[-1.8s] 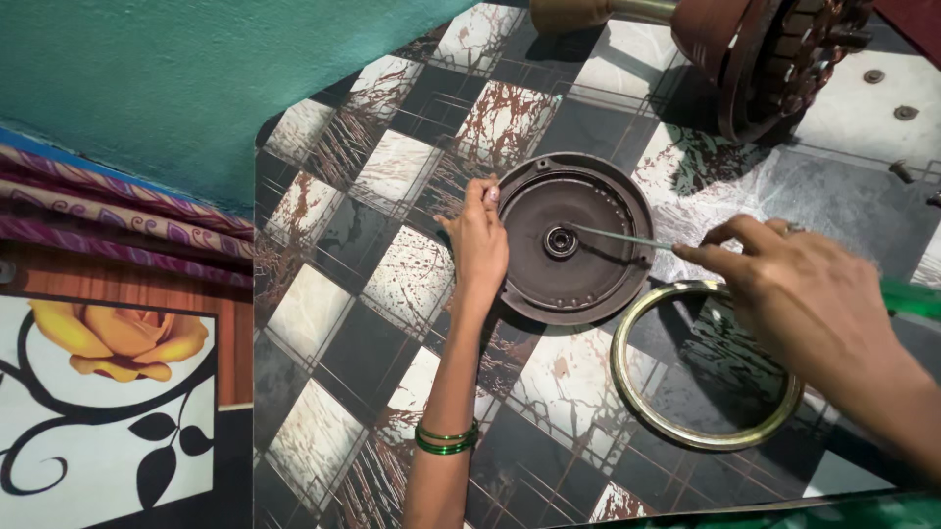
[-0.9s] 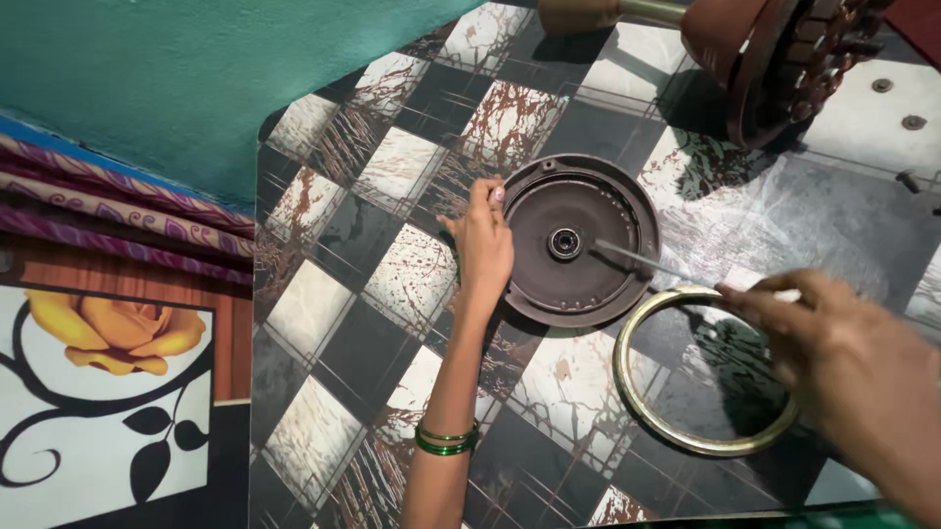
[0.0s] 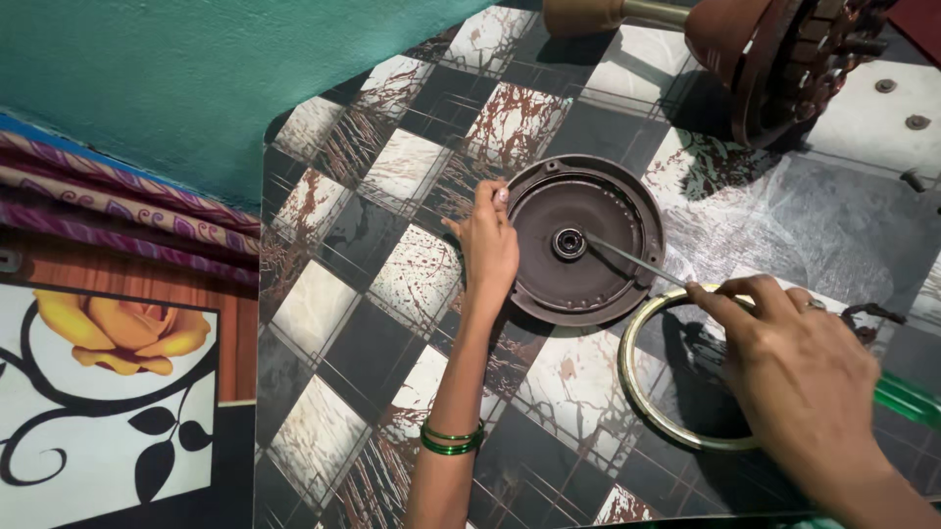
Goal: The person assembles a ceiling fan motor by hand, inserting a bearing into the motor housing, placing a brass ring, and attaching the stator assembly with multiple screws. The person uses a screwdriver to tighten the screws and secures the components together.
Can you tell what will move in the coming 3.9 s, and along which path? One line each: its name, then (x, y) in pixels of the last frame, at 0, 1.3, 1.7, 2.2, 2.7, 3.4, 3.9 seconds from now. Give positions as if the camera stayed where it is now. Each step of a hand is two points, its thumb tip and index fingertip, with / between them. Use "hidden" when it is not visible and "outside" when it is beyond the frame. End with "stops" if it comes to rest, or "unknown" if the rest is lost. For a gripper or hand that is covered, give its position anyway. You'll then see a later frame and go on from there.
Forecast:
green-handled screwdriver: (762, 326) (754, 333) (716, 329) (726, 353) (722, 334) (747, 344) (767, 353)
small dark rag: (860, 323) (860, 323) (860, 323) (860, 323) (860, 323) (860, 323) (903, 319)
left hand: (503, 197)/(505, 188) (502, 195)/(504, 184) (502, 199)/(506, 185) (500, 204)/(503, 186) (503, 210)/(508, 190) (509, 212)/(475, 185) (791, 265)/(785, 283)
right hand: (743, 336)/(697, 297) (731, 365)/(691, 313) (704, 353)/(657, 299) (705, 383)/(660, 316) (697, 347)/(663, 303) (840, 340)/(852, 310) (862, 363)/(866, 332)

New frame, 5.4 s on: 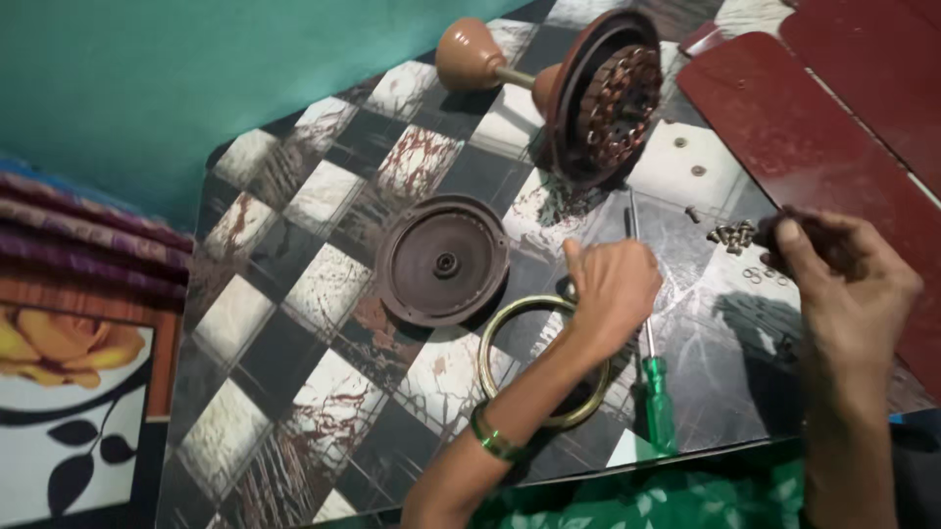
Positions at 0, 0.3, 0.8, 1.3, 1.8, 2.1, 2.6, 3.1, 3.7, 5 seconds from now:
green-handled screwdriver: (647, 323) (674, 289) stops
small dark rag: (772, 235) (753, 269) (665, 292) (591, 312) (529, 329) (527, 281) (441, 263) (475, 271) (444, 258) (489, 268)
left hand: (641, 269)/(635, 292) (646, 257)/(641, 270) (624, 234)/(600, 256) (420, 169)/(398, 163) (407, 175)/(404, 197) (433, 191)/(423, 211) (423, 229)/(411, 187) (418, 226)/(414, 188) (412, 227)/(410, 184) (410, 229)/(409, 186)
right hand: (787, 223)/(791, 219) (764, 260)/(773, 256) (604, 445)/(579, 418) (578, 448)/(562, 426) (554, 352)/(553, 334) (536, 288)/(543, 280) (451, 268)/(445, 256) (491, 267)/(492, 260) (452, 265)/(451, 247) (495, 271)/(492, 262)

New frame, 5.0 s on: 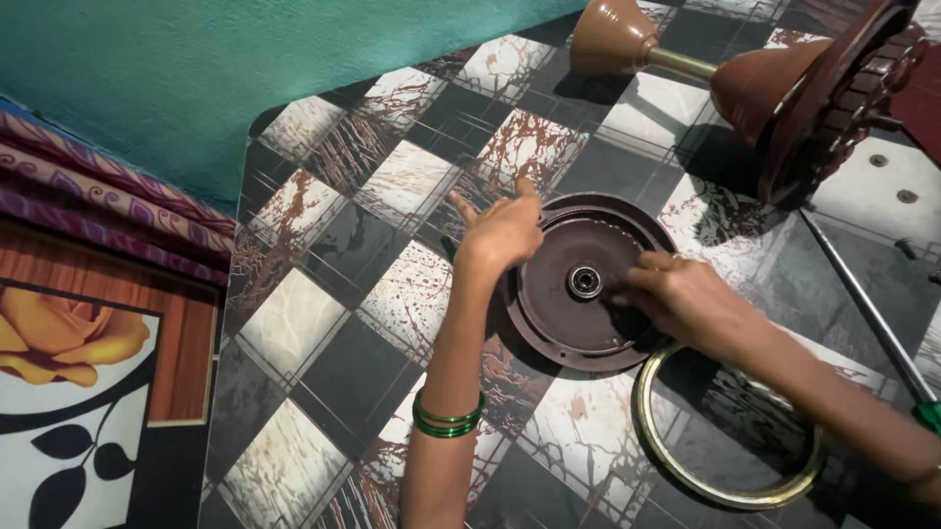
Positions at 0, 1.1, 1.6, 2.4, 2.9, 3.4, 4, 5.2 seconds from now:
round dark brown motor cover: (591, 281) (603, 279) (655, 278) (702, 285) (716, 289) (740, 293) (757, 297) (771, 300)
small dark rag: (616, 294) (654, 276) (702, 264) (613, 256) (637, 254) (634, 265) (666, 274) (655, 325)
left hand: (517, 237)/(513, 180) (567, 239)/(540, 197) (576, 239)/(577, 172) (596, 249)/(610, 170) (599, 253)/(614, 172) (600, 260)/(634, 169) (611, 260)/(651, 172) (633, 255)/(667, 173)
right hand: (624, 298)/(618, 285) (665, 284)/(654, 265) (715, 268)/(702, 253) (651, 273)/(615, 245) (661, 270)/(642, 240) (654, 284)/(639, 255) (679, 293)/(672, 271) (678, 335)/(654, 316)

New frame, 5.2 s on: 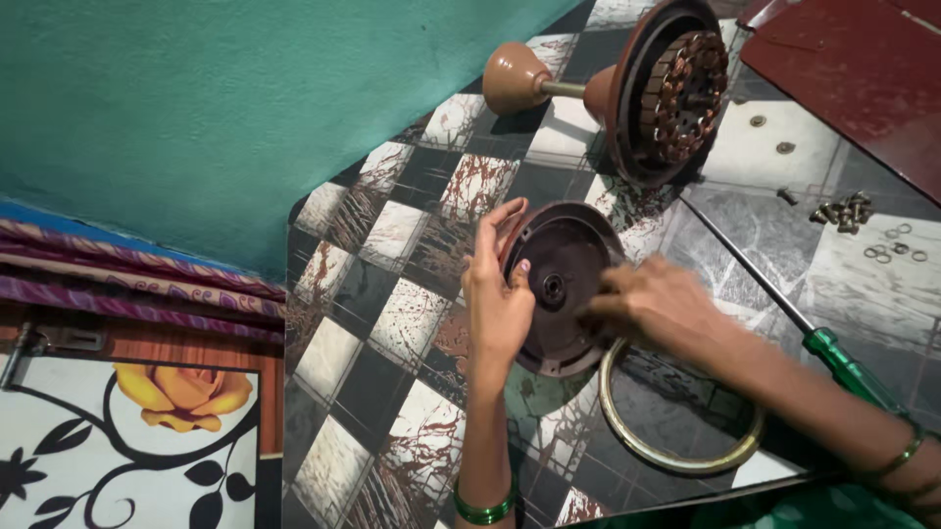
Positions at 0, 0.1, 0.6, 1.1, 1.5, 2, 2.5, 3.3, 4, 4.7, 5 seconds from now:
small dark rag: (590, 320) (585, 336) (574, 323) (590, 299) (603, 280) (594, 260) (600, 313) (598, 265) (596, 272) (608, 294) (614, 273)
left hand: (522, 268)/(516, 203) (523, 267)/(516, 203) (512, 276)/(515, 203) (514, 255)/(508, 211) (506, 260)/(505, 211) (506, 266)/(505, 210) (502, 256)/(501, 212) stops
right hand: (611, 326)/(589, 312) (600, 342)/(577, 326) (594, 335)/(573, 316) (569, 267)/(531, 254) (613, 290)/(605, 272) (610, 279)/(607, 257) (612, 313)/(605, 295) (612, 286)/(605, 265) (625, 287)/(600, 269) (630, 297)/(599, 278) (635, 290)/(612, 276)

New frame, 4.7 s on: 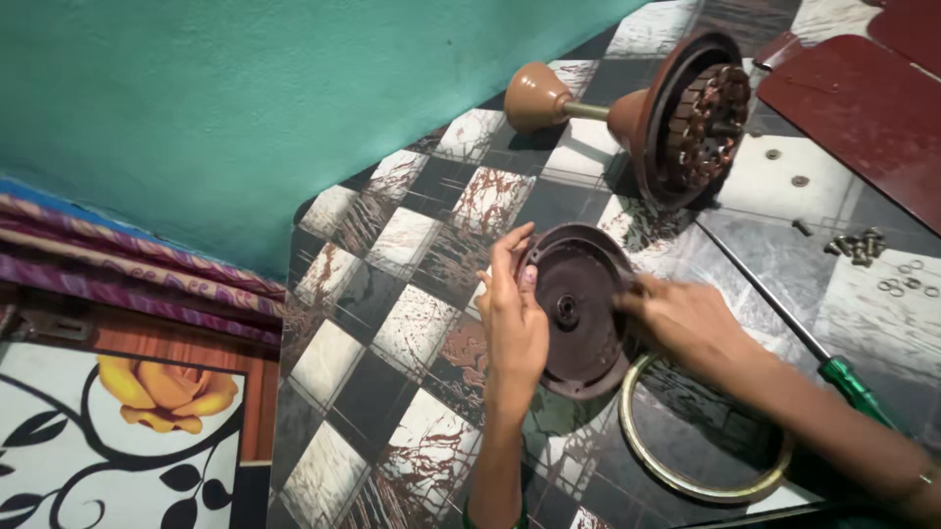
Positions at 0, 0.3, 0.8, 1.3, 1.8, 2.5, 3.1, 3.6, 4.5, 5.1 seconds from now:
small dark rag: (620, 310) (628, 290) (611, 248) (631, 263) (605, 244) (582, 267) (609, 348) (581, 339) (567, 338) (559, 307)
right hand: (643, 315)/(613, 294) (648, 308)/(625, 293) (625, 268)/(607, 249) (625, 275)/(623, 255) (609, 256)/(593, 237) (605, 275)/(584, 258) (617, 347)/(605, 333) (592, 354)/(581, 332) (608, 351)/(563, 328) (595, 306)/(557, 296)

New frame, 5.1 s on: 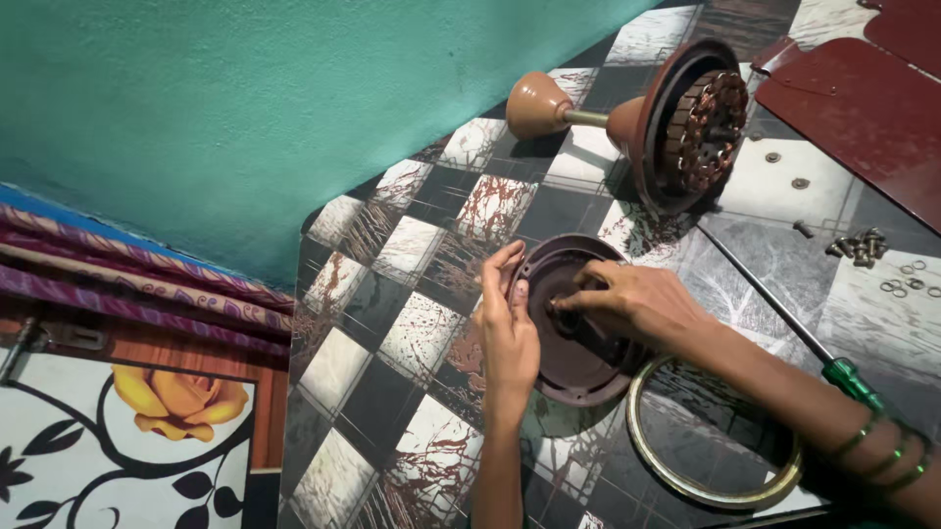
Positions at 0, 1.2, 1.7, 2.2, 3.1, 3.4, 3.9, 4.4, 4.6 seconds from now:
small dark rag: (559, 312) (585, 341) (517, 307) (537, 335) (495, 315) (500, 344) (499, 347) (503, 325) (498, 343)
left hand: (521, 280)/(520, 246) (497, 289)/(491, 265) (459, 293)/(490, 273) (464, 295)/(486, 275) (451, 305)/(486, 279) (454, 303)/(484, 278) (493, 312)/(485, 276) stops
right hand: (595, 310)/(557, 301) (608, 348)/(591, 337) (524, 319)/(521, 302) (554, 345)/(542, 332) (505, 326)/(504, 310) (511, 356)/(504, 337) (512, 361)/(507, 344) (508, 339)/(505, 320) (509, 353)/(504, 341)

